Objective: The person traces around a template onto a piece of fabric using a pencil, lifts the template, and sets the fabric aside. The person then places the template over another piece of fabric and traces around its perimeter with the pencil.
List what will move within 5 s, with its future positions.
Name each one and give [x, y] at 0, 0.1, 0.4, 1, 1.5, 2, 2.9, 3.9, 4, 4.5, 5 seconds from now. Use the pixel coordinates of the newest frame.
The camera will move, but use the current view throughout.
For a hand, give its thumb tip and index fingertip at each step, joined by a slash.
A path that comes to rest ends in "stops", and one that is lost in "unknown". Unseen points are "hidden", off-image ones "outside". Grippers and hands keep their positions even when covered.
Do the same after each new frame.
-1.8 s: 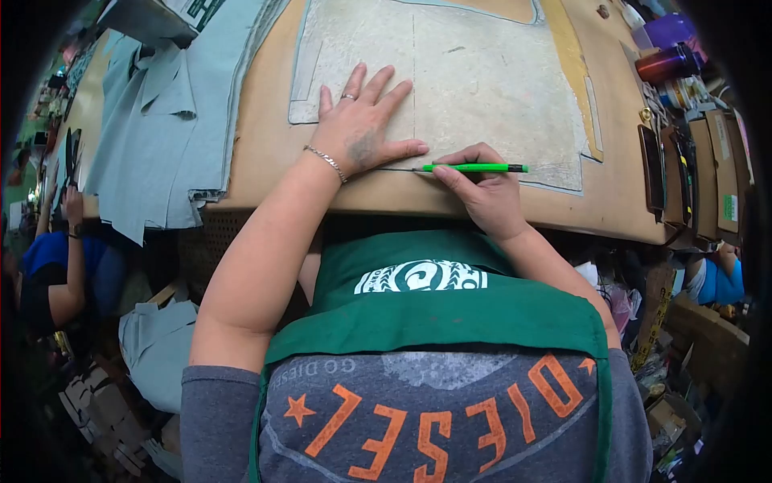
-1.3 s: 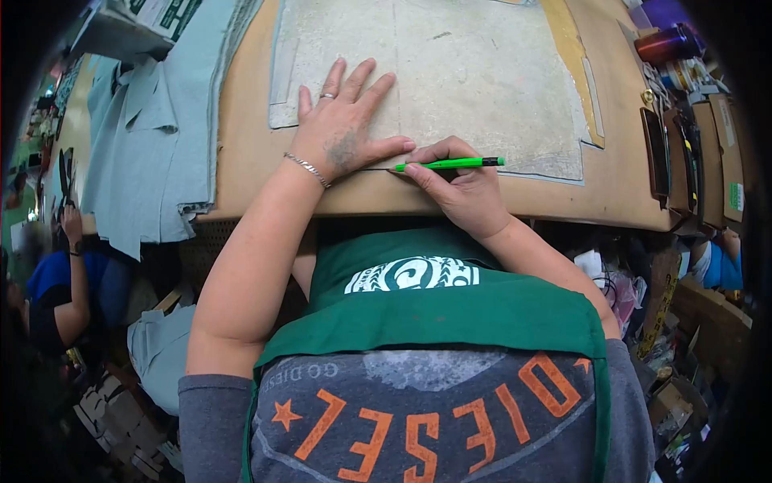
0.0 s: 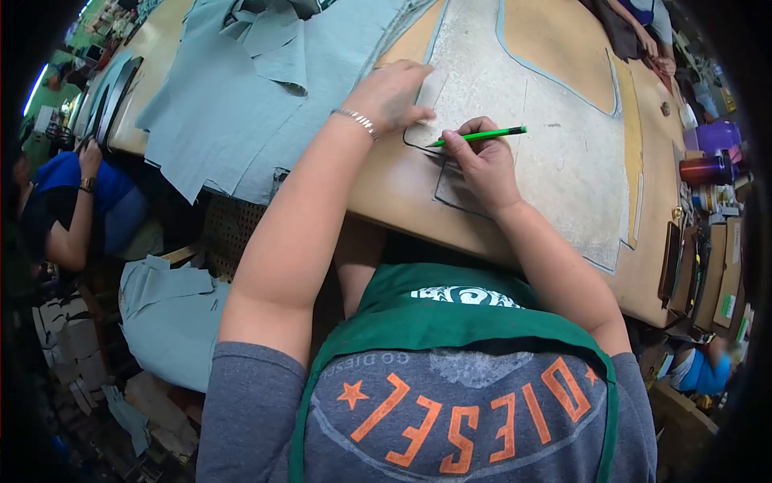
green pencil: [478, 136] [473, 139] [487, 145] [485, 145] [481, 143] [581, 157] [407, 84] outside outside [417, 43] [407, 82]
left hand: [430, 112]/[430, 67] [426, 126]/[429, 72] [428, 131]/[428, 70] [428, 131]/[429, 71] [428, 131]/[427, 72] [459, 136]/[476, 100] [515, 95]/[498, 54] [520, 92]/[504, 56] [520, 92]/[505, 57] [508, 73]/[481, 49] [513, 89]/[493, 51]
right hand: [447, 134]/[455, 141] [440, 137]/[451, 142] [454, 141]/[463, 146] [453, 148]/[465, 151] [446, 155]/[458, 155] [567, 145]/[567, 150] [396, 110]/[412, 98] outside outside [406, 61]/[411, 54] [398, 109]/[406, 99]

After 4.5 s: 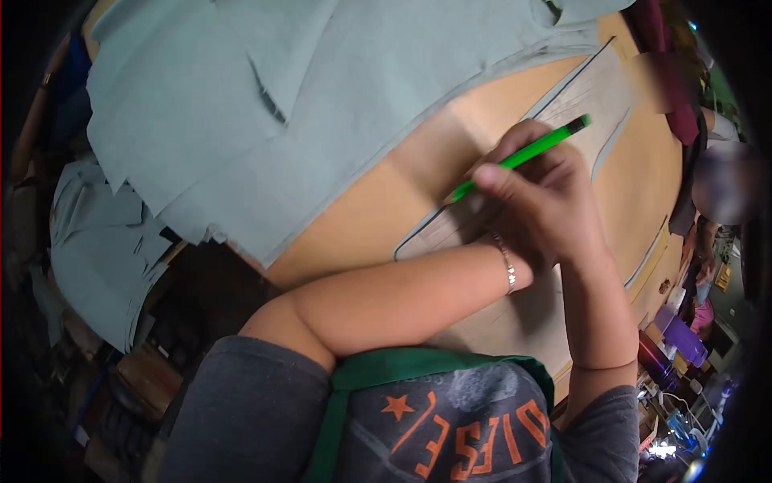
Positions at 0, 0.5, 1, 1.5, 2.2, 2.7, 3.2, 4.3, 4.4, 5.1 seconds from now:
green pencil: [519, 158] [456, 194] [585, 97] [638, 45] [501, 151] [469, 186] [637, 56] [664, 139] [663, 132] [659, 81]
left hand: [573, 226]/[571, 169] [560, 255]/[583, 196] [564, 252]/[578, 198] [563, 259]/[584, 203] [573, 230]/[574, 188] [566, 250]/[582, 191] [563, 259]/[585, 205] [628, 98]/[629, 78] stops
right hand: [480, 178]/[496, 161] [416, 227]/[436, 212] [559, 96]/[567, 97] [623, 39]/[629, 43] [460, 177]/[482, 161] [425, 226]/[454, 207] [623, 41]/[630, 54] [660, 119]/[659, 122] [657, 111]/[655, 115] [643, 67]/[646, 70]

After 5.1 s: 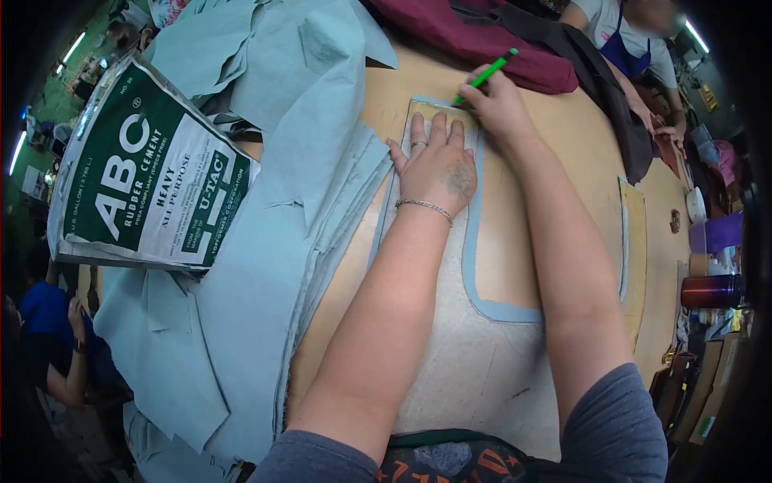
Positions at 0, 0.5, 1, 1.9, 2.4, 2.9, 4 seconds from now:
green pencil: [485, 76] [528, 90] [503, 124] [627, 329] [653, 249] [553, 143] [564, 334]
right hand: [460, 87]/[466, 83] [503, 102]/[509, 100] [489, 129]/[495, 123] [605, 330]/[610, 325] [638, 253]/[640, 249] [526, 144]/[528, 143] [536, 330]/[544, 324]

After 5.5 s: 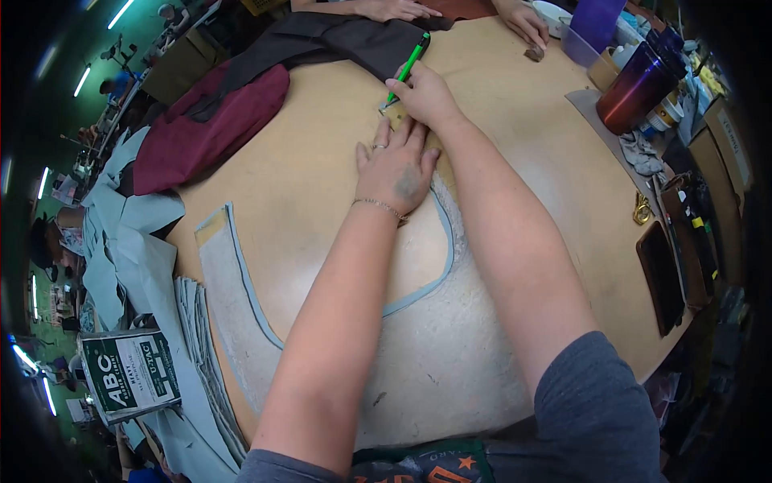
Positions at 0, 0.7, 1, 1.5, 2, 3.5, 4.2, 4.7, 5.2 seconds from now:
green pencil: [408, 68] [453, 51] [482, 64] [525, 144] [491, 93] [618, 381] [587, 325] [625, 344] [612, 340]
U-shaped template with yellow tape: [416, 374] [416, 374] [416, 374] [416, 374] [416, 374] [416, 374] [411, 385] [414, 392] [427, 397]
light blue U-shaped fabric piece: [410, 298] [410, 298] [410, 298] [410, 298] [410, 298] [410, 298] [410, 298] [410, 298] [393, 265]
left hand: [432, 152]/[421, 124] [434, 155]/[420, 124] [452, 174]/[422, 120] [472, 199]/[430, 120] [468, 197]/[434, 116] [542, 371]/[553, 311] [284, 454]/[268, 442] [281, 451]/[271, 440] [292, 451]/[264, 439]
right hand: [387, 83]/[399, 79] [439, 65]/[451, 60] [457, 63]/[460, 67] [505, 156]/[509, 152] [478, 114]/[485, 105] [601, 387]/[605, 376] [580, 348]/[584, 336] [595, 364]/[605, 347] [588, 359]/[606, 348]

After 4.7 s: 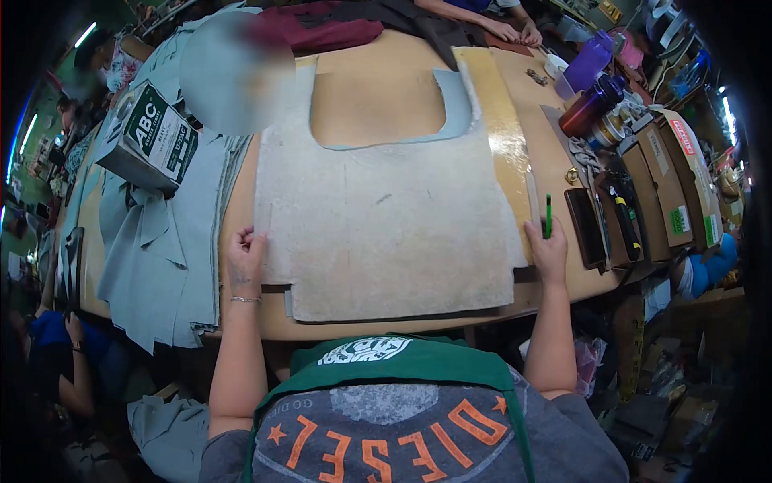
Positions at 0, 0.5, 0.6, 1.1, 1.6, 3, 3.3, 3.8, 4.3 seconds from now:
green pencil: [549, 216] [541, 229] [542, 227] [563, 228] [564, 228] hidden hidden hidden [568, 231]
U-shaped template with yellow tape: [392, 217] [393, 242] [390, 243] [430, 235] [431, 238] [397, 245] stops
light blue U-shaped fabric piece: [452, 109] [392, 157] [383, 159] [311, 231] [299, 230] [167, 344] [160, 452] [170, 434] [170, 434]
left hand: [263, 233]/[254, 228] [264, 250]/[244, 232] [270, 252]/[252, 239] [268, 259]/[246, 252] [245, 237]/[229, 238] [90, 388]/[80, 366] outside outside [189, 270]/[176, 275]
right hand: [526, 223]/[534, 222] [522, 239]/[537, 241] [524, 241]/[535, 242] [554, 233]/[568, 231] [556, 231]/[569, 231] [559, 219]/[575, 223] [558, 224]/[576, 230] [554, 228]/[571, 237] [557, 237]/[574, 235]

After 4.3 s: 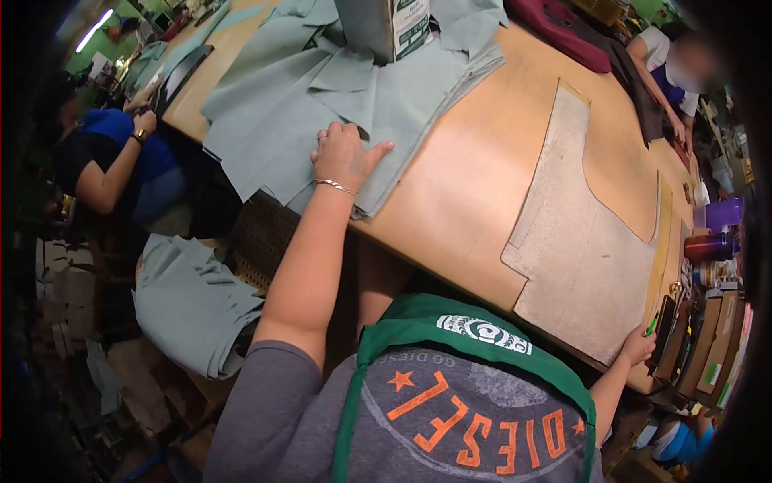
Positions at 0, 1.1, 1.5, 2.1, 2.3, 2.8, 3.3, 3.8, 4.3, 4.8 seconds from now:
green pencil: [651, 326] [643, 326] [635, 257] [642, 260] [645, 262] [682, 322] hidden [650, 306] [633, 302] [640, 294]
light blue U-shaped fabric piece: [332, 127] [582, 239] [565, 231] [585, 232] [583, 233] [616, 255] [679, 92] [580, 222] [566, 244] [586, 223]
left hand: [377, 143]/[355, 139] [541, 234]/[542, 194] [506, 81]/[483, 96] [579, 128]/[567, 87] [503, 166]/[473, 137] [550, 163]/[542, 162] outside [466, 168]/[463, 167] [512, 110]/[490, 118] [550, 50]/[541, 40]
right hand: [643, 325]/[652, 332] [636, 321]/[636, 324] [625, 262]/[639, 260] [629, 263]/[647, 263] [636, 264]/[650, 266] [667, 313]/[671, 310] unknown

